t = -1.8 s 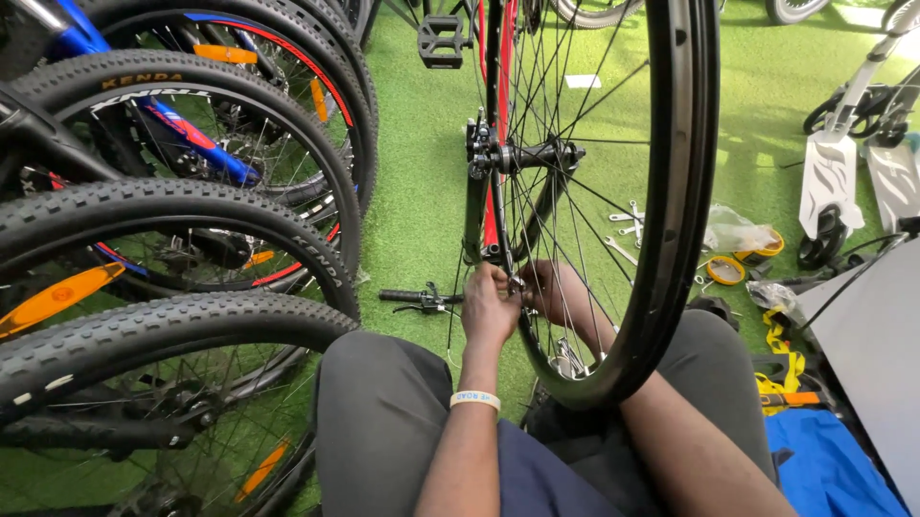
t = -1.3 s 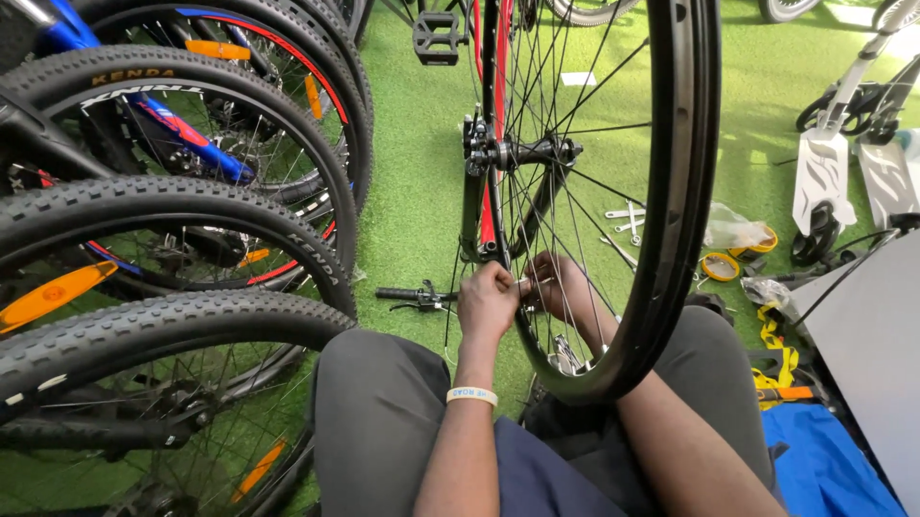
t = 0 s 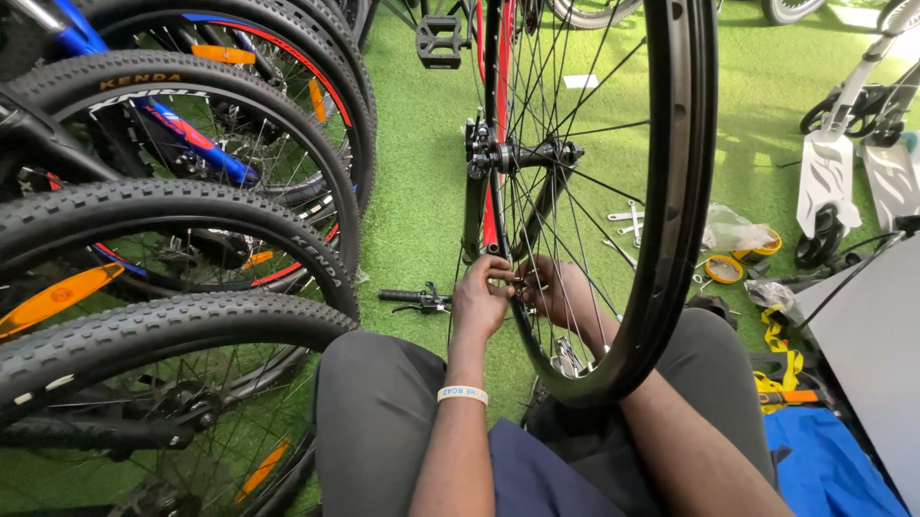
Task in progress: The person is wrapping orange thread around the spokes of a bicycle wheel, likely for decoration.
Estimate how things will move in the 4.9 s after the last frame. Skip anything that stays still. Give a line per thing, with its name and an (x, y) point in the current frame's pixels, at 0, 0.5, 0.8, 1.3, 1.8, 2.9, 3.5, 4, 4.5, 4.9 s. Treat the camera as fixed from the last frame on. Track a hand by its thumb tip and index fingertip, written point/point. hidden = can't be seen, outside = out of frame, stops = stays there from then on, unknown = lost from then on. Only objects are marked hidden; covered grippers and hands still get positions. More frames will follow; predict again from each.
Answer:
black spoked bicycle wheel without tire: (581, 164) (581, 164) (567, 165) (554, 163) (567, 163) (569, 166) (568, 167) (565, 165) (566, 164) (578, 164)
round silver spoke wrench: (516, 281) (515, 285) (531, 265) (570, 236) (614, 202) stops
left hand: (512, 296)/(511, 273) (514, 298)/(503, 276) (510, 296)/(496, 272) (519, 308)/(522, 298) (513, 310)/(533, 333) (442, 274)/(442, 275) (458, 276)/(456, 278) (505, 313)/(504, 304) (537, 308)/(534, 309) (577, 303)/(556, 339)
right hand: (522, 297)/(519, 277) (521, 288)/(522, 279) (529, 274)/(528, 262) (604, 212)/(607, 206) (616, 204)/(620, 201) stops

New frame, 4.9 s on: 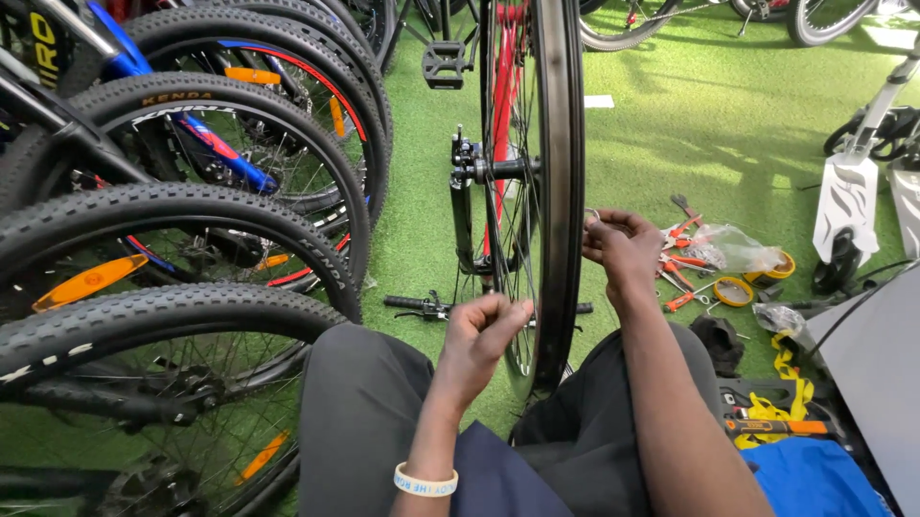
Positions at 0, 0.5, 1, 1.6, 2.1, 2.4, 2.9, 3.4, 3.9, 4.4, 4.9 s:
left hand: (532, 303)/(512, 336) (496, 314)/(502, 312) (505, 308)/(508, 302) (509, 305)/(510, 306) (498, 303)/(516, 305) (492, 305)/(501, 300) (495, 305)/(504, 301) (477, 302)/(504, 315) (502, 304)/(497, 306) (508, 308)/(512, 323) (512, 309)/(514, 324)

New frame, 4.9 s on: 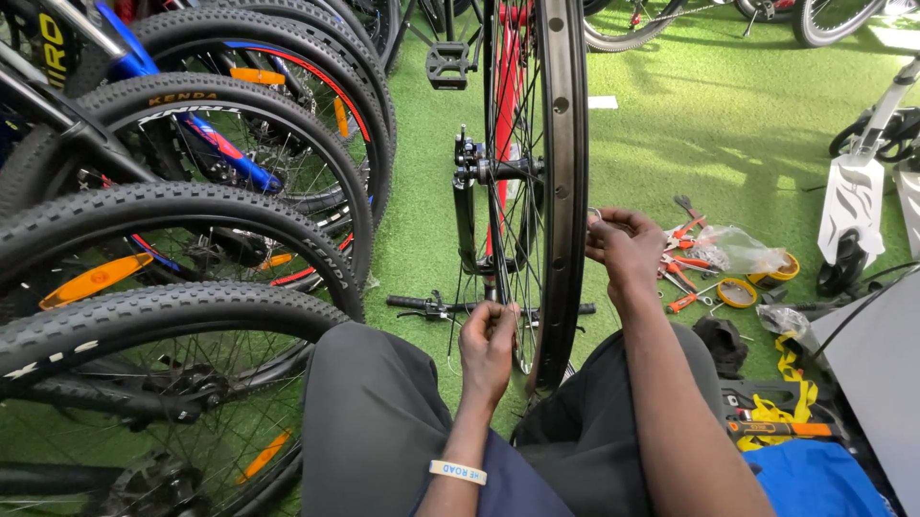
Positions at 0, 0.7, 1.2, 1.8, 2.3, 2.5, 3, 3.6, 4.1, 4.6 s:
black spoked bicycle wheel without tire: (535, 175) (534, 175) (534, 175) (536, 172) (560, 171) (562, 176) (554, 172) stops
round silver spoke wrench: (594, 217) (593, 217) (558, 241) (524, 266) (518, 274) (512, 275) (499, 264) (499, 274) (499, 278) (498, 285)
left hand: (512, 309)/(515, 324) (514, 310)/(515, 324) (512, 309)/(515, 325) (498, 301)/(506, 320) (480, 271)/(491, 248) (485, 280)/(495, 258) (488, 295)/(490, 265) (491, 298)/(494, 268) (488, 294)/(493, 280) (502, 290)/(487, 270)
right hand: (591, 217)/(597, 213) (592, 218)/(598, 214) (566, 236)/(560, 232) (523, 258)/(525, 253) (516, 267)/(520, 261) (515, 273)/(518, 264) (495, 265)/(504, 259) (494, 287)/(501, 277) (501, 280)/(510, 271) (506, 290)/(506, 283)

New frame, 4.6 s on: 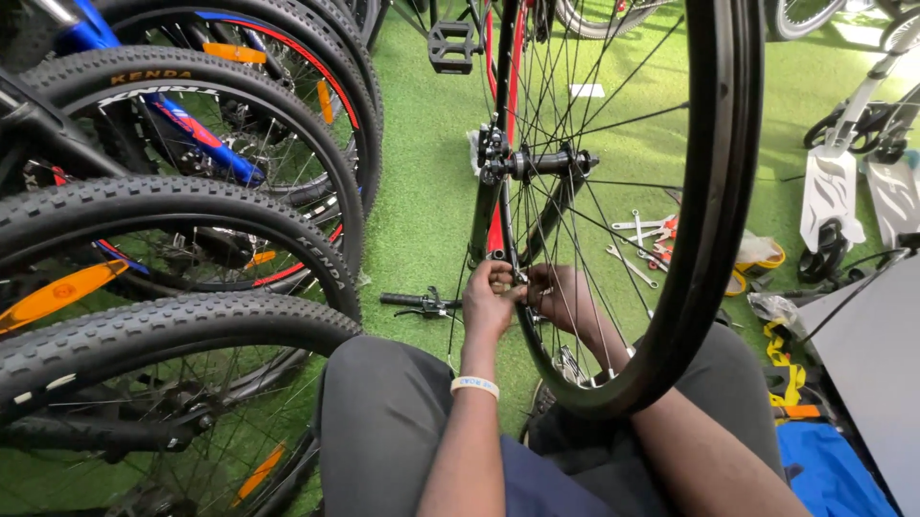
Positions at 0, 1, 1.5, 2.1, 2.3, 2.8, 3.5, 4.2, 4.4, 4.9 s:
black spoked bicycle wheel without tire: (604, 174) (604, 174) (605, 174) (604, 173) (604, 173) (604, 173) (604, 173) (604, 173) (604, 173) (579, 170)
round silver spoke wrench: (519, 287) (524, 284) (545, 273) (528, 277) (523, 280) (524, 285) (522, 285) (524, 282) (524, 281) (568, 229)
left hand: (526, 293)/(510, 272) (527, 288)/(511, 280) (506, 277)/(521, 252) (510, 299)/(517, 274) (509, 299)/(516, 273) (514, 287)/(519, 276) (512, 296)/(516, 284) (520, 298)/(518, 294) (523, 298)/(519, 291) (518, 293)/(518, 283)
right hand: (526, 292)/(524, 284) (526, 290)/(527, 279) (542, 272)/(539, 272) (529, 280)/(519, 271) (531, 280)/(518, 276) (531, 299)/(515, 291) (526, 289)/(522, 281) (530, 281)/(522, 278) (523, 278)/(513, 273) (577, 245)/(579, 252)

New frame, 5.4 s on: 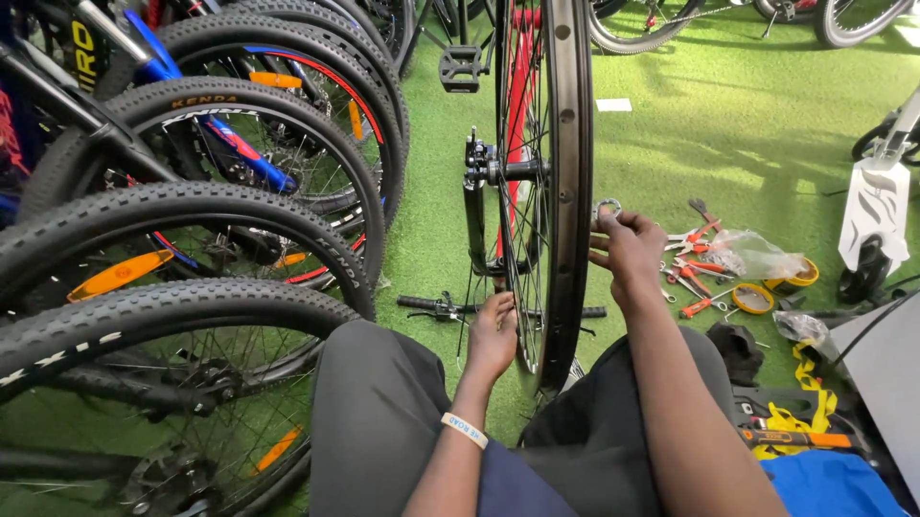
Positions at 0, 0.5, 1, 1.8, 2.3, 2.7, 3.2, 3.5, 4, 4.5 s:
left hand: (514, 313)/(511, 295) (404, 315)/(457, 319) (366, 296)/(379, 282) (497, 328)/(494, 321) (497, 328)/(494, 321) (499, 328)/(496, 323) (508, 321)/(514, 321) (515, 323)/(528, 299) (512, 346)/(541, 342) (500, 350)/(508, 353)

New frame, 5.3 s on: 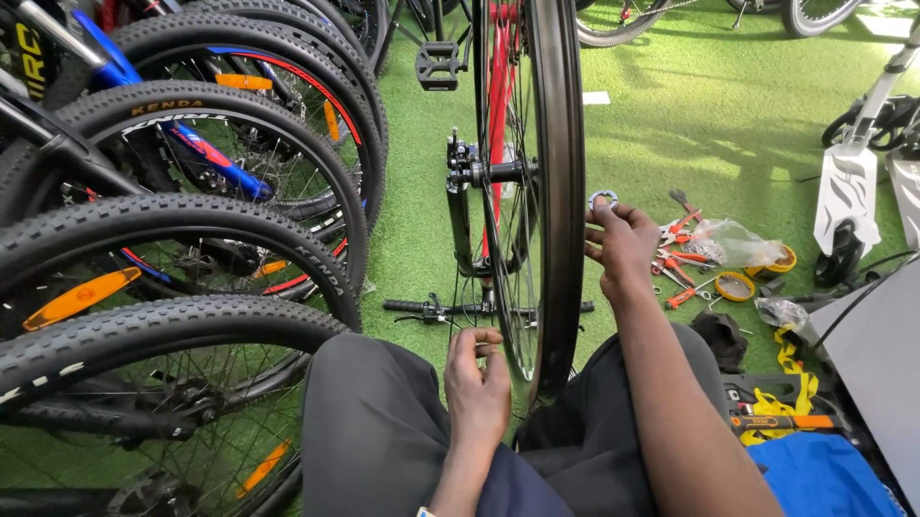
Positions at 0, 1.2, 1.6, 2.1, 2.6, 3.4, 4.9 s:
left hand: (491, 354)/(499, 342) (498, 332)/(501, 339) (504, 333)/(504, 335) (532, 343)/(520, 362) (499, 346)/(491, 337) (516, 341)/(521, 340) (505, 334)/(498, 322)

